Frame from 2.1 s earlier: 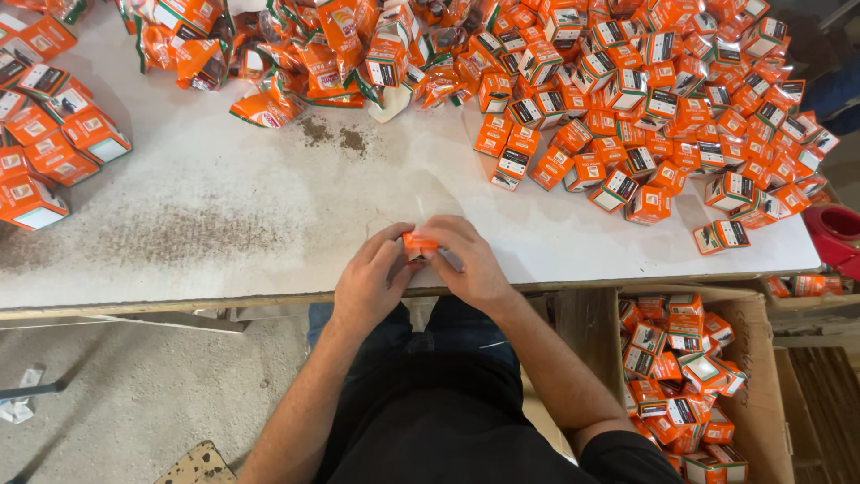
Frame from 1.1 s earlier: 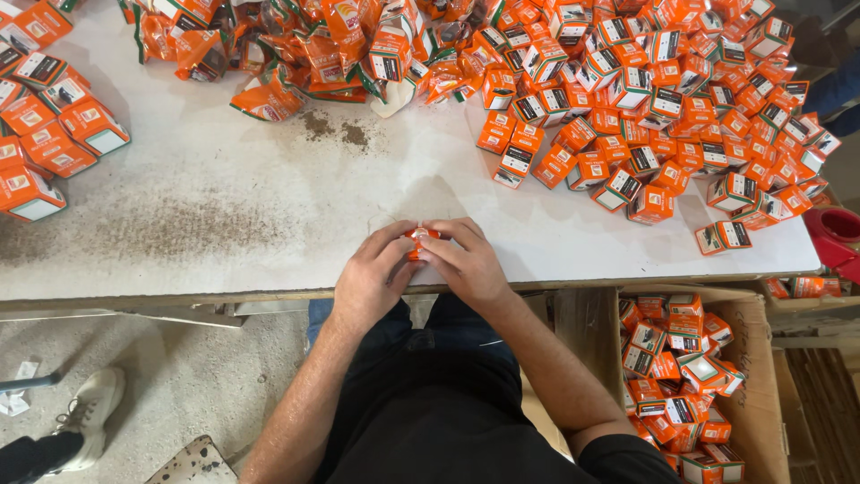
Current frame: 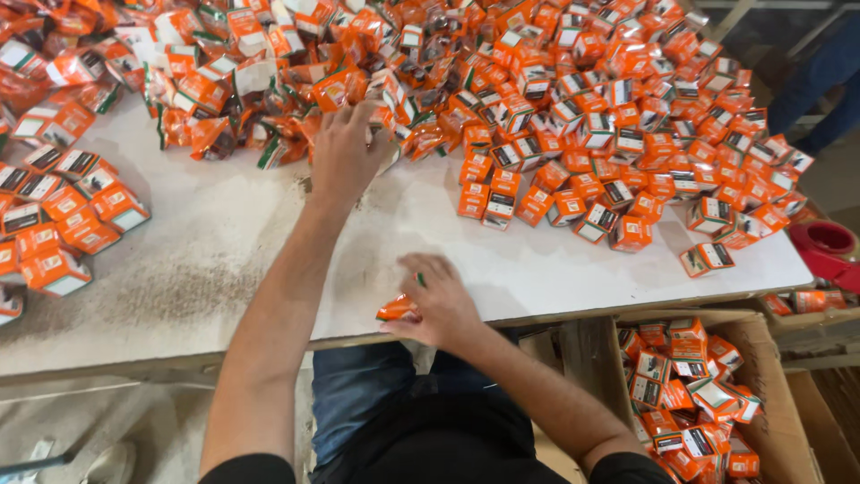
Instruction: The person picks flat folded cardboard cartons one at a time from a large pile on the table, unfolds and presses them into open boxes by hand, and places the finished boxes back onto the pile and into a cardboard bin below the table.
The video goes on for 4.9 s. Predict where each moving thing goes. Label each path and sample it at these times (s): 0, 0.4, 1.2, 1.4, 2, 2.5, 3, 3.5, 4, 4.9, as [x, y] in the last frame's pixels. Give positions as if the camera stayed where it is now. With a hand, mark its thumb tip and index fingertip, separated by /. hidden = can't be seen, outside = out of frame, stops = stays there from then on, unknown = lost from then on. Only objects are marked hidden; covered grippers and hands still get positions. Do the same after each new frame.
small orange carton: [383, 102] [384, 125] [409, 284] [408, 289] [408, 286] [411, 275] [405, 272] [409, 278] [412, 281] [418, 287]
orange plastic packet: [400, 307] [436, 314] [452, 249] [448, 270] [441, 274] [450, 293] [406, 285] [410, 285] [410, 284] hidden
left hand: [390, 128]/[380, 106] [388, 133]/[386, 93] [411, 311]/[398, 293] [406, 314]/[402, 295] [421, 327]/[405, 271] [416, 297]/[404, 261] [418, 305]/[400, 251] [420, 302]/[405, 265] [419, 307]/[391, 275] [415, 312]/[404, 292]
right hand: [391, 323]/[402, 291] [436, 277]/[416, 262] [435, 234]/[449, 206] [423, 268]/[438, 243] [424, 267]/[426, 260] [456, 312]/[461, 267] [417, 294]/[407, 268] [428, 285]/[418, 274] [416, 300]/[413, 271] [426, 286]/[430, 260]

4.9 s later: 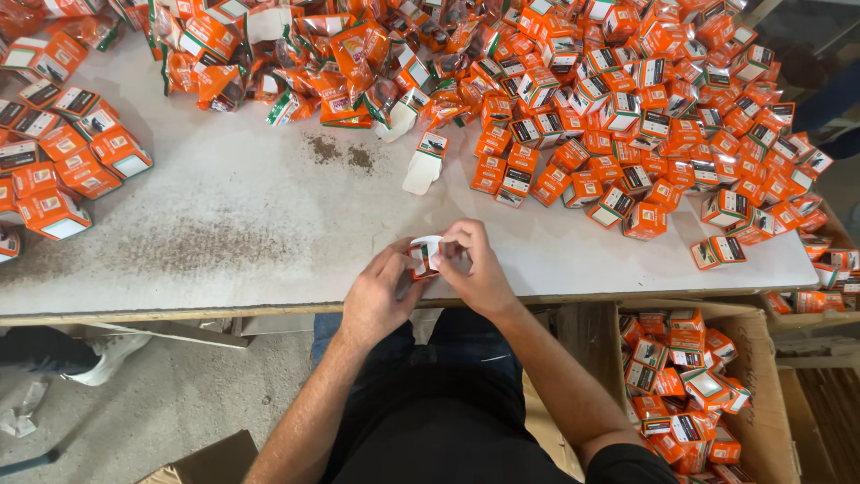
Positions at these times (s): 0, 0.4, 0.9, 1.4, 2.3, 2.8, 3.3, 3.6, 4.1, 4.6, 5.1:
small orange carton: [426, 258] [425, 261] [428, 262] [490, 173] [500, 206] stops
small orange carton: [429, 157] [429, 157] [429, 157] [436, 180] [358, 246] [421, 248] [431, 265] [431, 273] [435, 274] [426, 236] [413, 232]
orange plastic packet: hidden hidden hidden [444, 116] [415, 256] [452, 268] [462, 260] [453, 258] [460, 267] [478, 242] [419, 251]
left hand: [421, 283]/[412, 262] [421, 282]/[401, 252] [415, 290]/[418, 273] [430, 164]/[453, 152] [367, 276]/[336, 239] [406, 276]/[395, 245] [418, 294]/[417, 257] [397, 290]/[410, 269] [413, 300]/[405, 275] [418, 278]/[411, 231] [420, 277]/[415, 240]
right hand: [434, 258]/[440, 232] [427, 274]/[423, 251] [435, 285]/[428, 262] [474, 158]/[475, 140] [428, 267]/[412, 239] [434, 269]/[443, 260] [444, 256]/[451, 245] [446, 258]/[448, 250] [452, 259]/[450, 251] [464, 266]/[492, 220] [433, 261]/[424, 242]

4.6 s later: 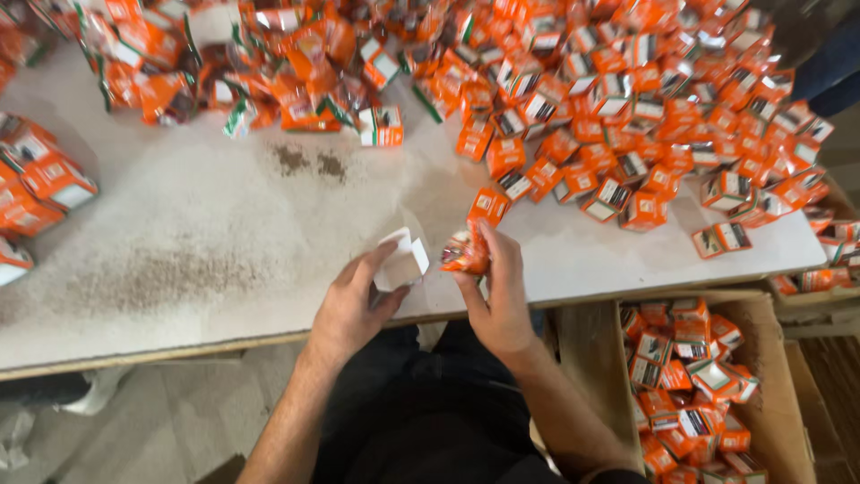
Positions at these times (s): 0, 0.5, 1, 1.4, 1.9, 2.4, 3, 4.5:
small orange carton: [400, 262] [398, 263] [400, 259] [406, 255] [408, 277] [407, 275] [409, 272] [457, 183]
small orange carton: [380, 126] [380, 126] [380, 126] [380, 126] [380, 126] [380, 126] [380, 126] [281, 253]
orange plastic packet: [464, 253] [400, 269] [400, 265] [408, 261] hidden hidden hidden hidden
left hand: [403, 294]/[390, 244] [405, 293]/[395, 256] [401, 290]/[383, 262] [401, 290]/[399, 262] [401, 300]/[392, 285] [402, 298]/[382, 276] [402, 301]/[395, 291] [307, 268]/[281, 237]
right hand: [451, 280]/[477, 228] [416, 278]/[404, 259] [405, 279]/[401, 252] [422, 274]/[419, 240] [420, 285]/[413, 258] [417, 292]/[403, 272] [416, 300]/[398, 279] [322, 140]/[335, 118]

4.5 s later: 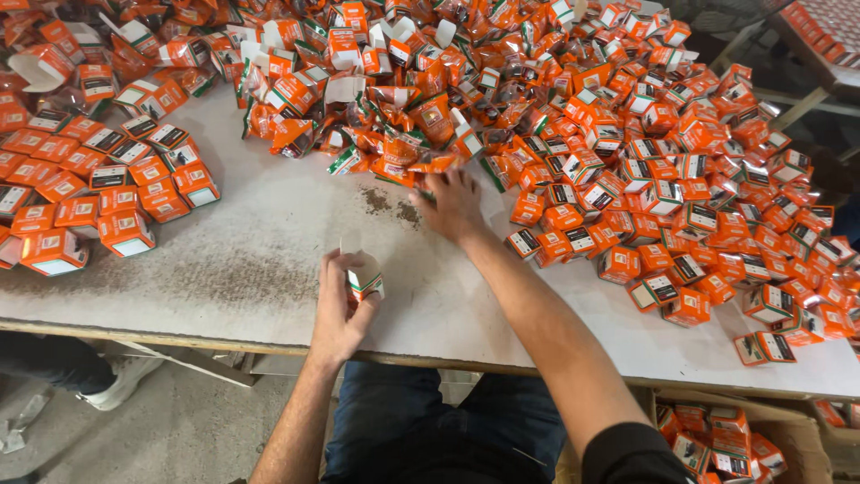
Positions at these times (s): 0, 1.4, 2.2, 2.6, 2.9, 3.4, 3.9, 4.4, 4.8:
small orange carton: [361, 276] [459, 320] [457, 309] [458, 305] [460, 302] [463, 309] [470, 306] [464, 308] [466, 328]
orange plastic packet: [438, 165] hidden [478, 312] [469, 319] [459, 300] [465, 306] [467, 303] hidden hidden
left hand: [373, 295]/[360, 263] [461, 345]/[456, 315] [451, 340]/[455, 290] [454, 340]/[457, 295] [459, 338]/[449, 296] [457, 343]/[452, 300] [457, 343]/[459, 315] [456, 342]/[458, 317] [455, 349]/[438, 326]
right hand: [407, 191]/[421, 175] [466, 311]/[478, 291] [469, 337]/[460, 320] [468, 340]/[456, 312] [455, 319]/[461, 294] [457, 327]/[465, 306] [461, 329]/[465, 305] [472, 324]/[469, 309] [466, 348]/[464, 320]

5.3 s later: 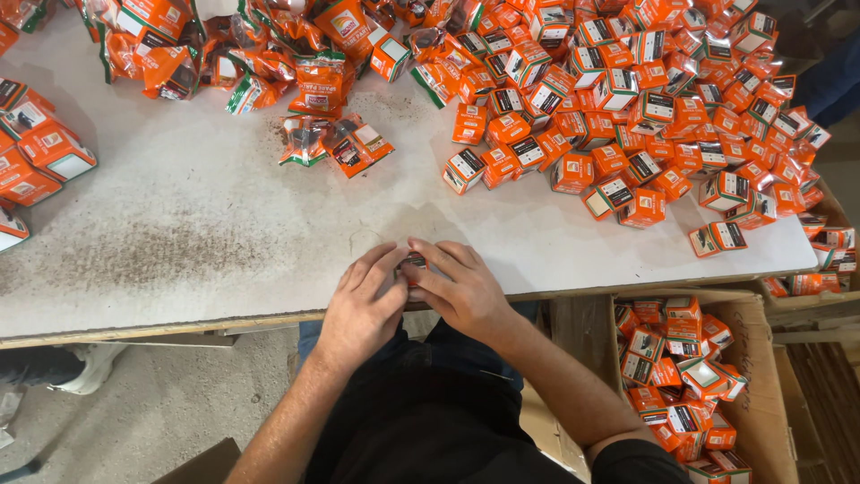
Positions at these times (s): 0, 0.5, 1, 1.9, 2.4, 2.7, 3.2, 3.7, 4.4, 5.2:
small orange carton: [388, 56] [388, 56] [388, 56] [389, 125] [413, 263] [413, 256] [416, 251] [418, 246] [423, 246] [427, 263]
orange plastic packet: [359, 148] [359, 148] [405, 177] [418, 265] [454, 258] [438, 249] [448, 257] [418, 255] [425, 253] hidden
left hand: [400, 297]/[402, 280] [406, 286]/[400, 266] [404, 179]/[417, 162] [423, 155]/[406, 126] [397, 293]/[402, 268] [398, 291]/[395, 260] [420, 278]/[404, 233] [422, 275]/[406, 245] [418, 276]/[412, 256] [415, 286]/[403, 264]
right hand: [418, 295]/[409, 269] [414, 292]/[407, 270] [472, 194]/[477, 164] [426, 260]/[414, 249] [430, 246]/[432, 237] [429, 242]/[431, 235] [443, 278]/[456, 244] [425, 261]/[423, 245] [434, 262]/[440, 230] [436, 277]/[423, 254]

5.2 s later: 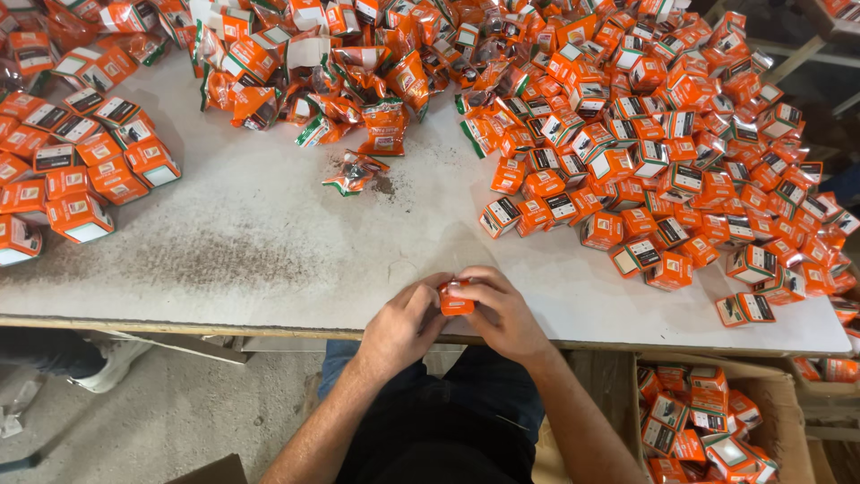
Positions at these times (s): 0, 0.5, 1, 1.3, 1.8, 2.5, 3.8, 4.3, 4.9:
small orange carton: [456, 298] [454, 293] [579, 206] hidden hidden hidden hidden hidden hidden
bunch of orange packets and cartons: [325, 78] [325, 78] [325, 78] [325, 78] [334, 68] [346, 184] [340, 179] stops
small orange carton: hidden hidden hidden hidden hidden hidden [285, 110] [356, 200] [438, 302]
left hand: [444, 319]/[436, 296] [446, 320]/[447, 298] [365, 169]/[362, 133] outside outside [357, 84]/[354, 73] [293, 163]/[298, 138] [422, 332]/[438, 305] [412, 329]/[419, 309]
right hand: [465, 312]/[455, 289] [457, 309]/[453, 291] [580, 229]/[594, 208] [601, 55]/[615, 27] outside [376, 129]/[391, 81] [443, 298]/[441, 290] [465, 308]/[466, 305] [460, 293]/[462, 285]

